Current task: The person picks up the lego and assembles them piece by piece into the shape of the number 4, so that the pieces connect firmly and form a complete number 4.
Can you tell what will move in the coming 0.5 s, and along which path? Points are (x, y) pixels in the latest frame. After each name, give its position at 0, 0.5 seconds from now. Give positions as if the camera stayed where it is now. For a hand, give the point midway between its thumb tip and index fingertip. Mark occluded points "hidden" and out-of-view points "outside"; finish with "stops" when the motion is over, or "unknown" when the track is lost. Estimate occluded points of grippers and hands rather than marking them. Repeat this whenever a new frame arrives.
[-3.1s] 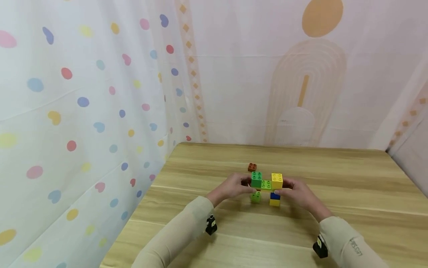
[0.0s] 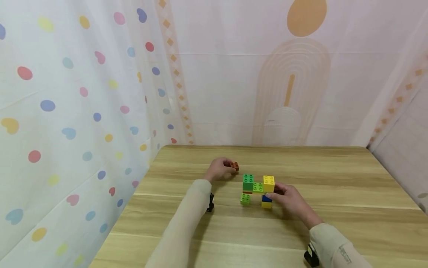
brown square lego brick: (235, 166) (241, 155)
left hand: (225, 167) (232, 156)

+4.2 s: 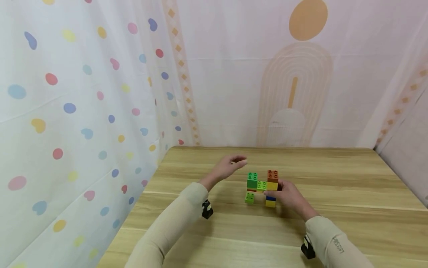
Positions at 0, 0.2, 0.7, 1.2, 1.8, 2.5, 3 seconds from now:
multicolored lego assembly: (263, 187) (264, 187) (270, 186) stops
brown square lego brick: (273, 176) (273, 176) (280, 174) stops
lime green square lego brick: (250, 197) (250, 197) (250, 197) (250, 197) (250, 197) (244, 188) (249, 162)
left hand: (237, 160) (226, 168) (229, 188) (236, 194) (240, 196) (234, 187) (238, 163)
right hand: (254, 188) (255, 187) (261, 187) stops

